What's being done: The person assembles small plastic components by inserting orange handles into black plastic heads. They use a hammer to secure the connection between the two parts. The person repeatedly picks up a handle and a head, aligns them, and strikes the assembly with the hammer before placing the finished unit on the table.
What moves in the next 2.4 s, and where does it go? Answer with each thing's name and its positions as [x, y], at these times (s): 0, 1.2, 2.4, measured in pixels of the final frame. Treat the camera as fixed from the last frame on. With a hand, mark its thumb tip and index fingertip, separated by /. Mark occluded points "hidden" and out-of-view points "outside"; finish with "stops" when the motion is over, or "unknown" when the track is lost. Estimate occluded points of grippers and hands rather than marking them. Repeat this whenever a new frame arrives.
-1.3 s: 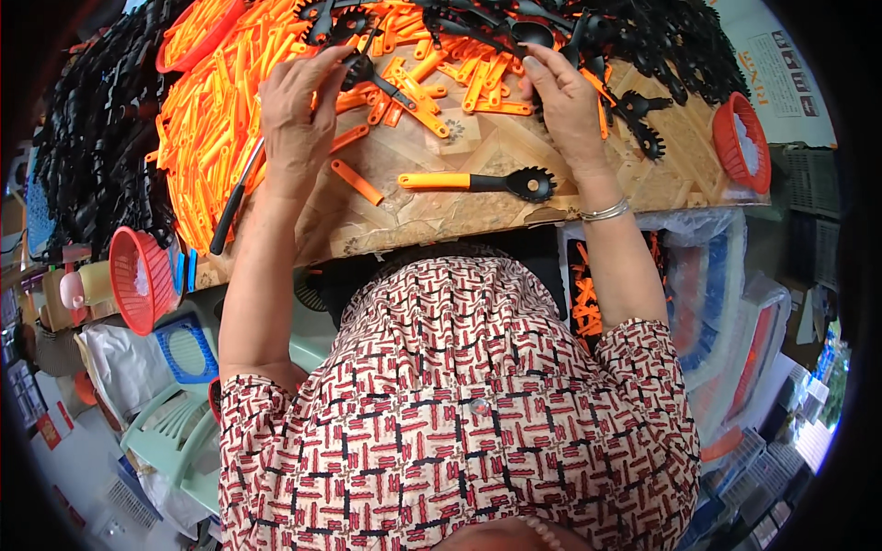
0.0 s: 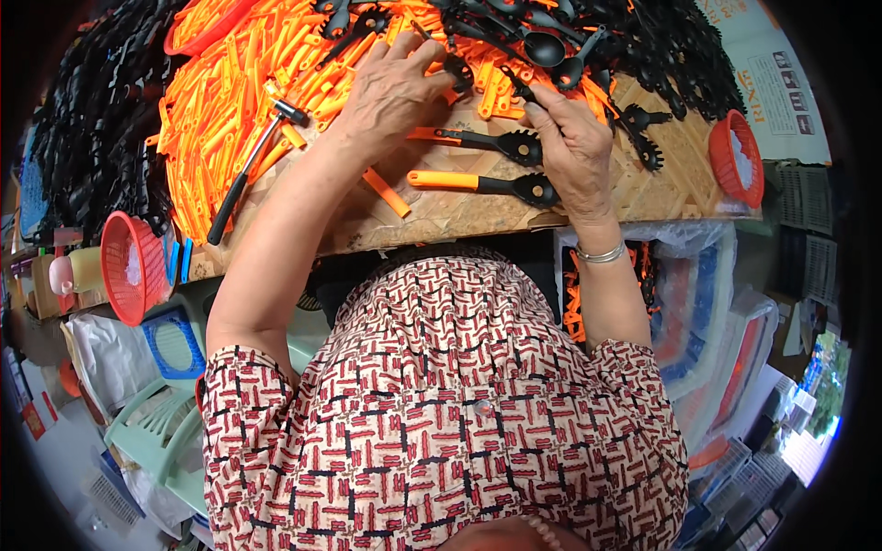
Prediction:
black pasta server head: [524, 90] [466, 176] [497, 144]
orange handle piece: hidden [443, 179] [432, 136]
black plastic spoon head: [449, 62] [449, 70] [425, 33]
left hand: [434, 93]/[449, 80] [430, 178]/[438, 169] [371, 75]/[377, 49]
right hand: [527, 109]/[529, 88] [481, 192]/[469, 175] [425, 51]/[448, 43]

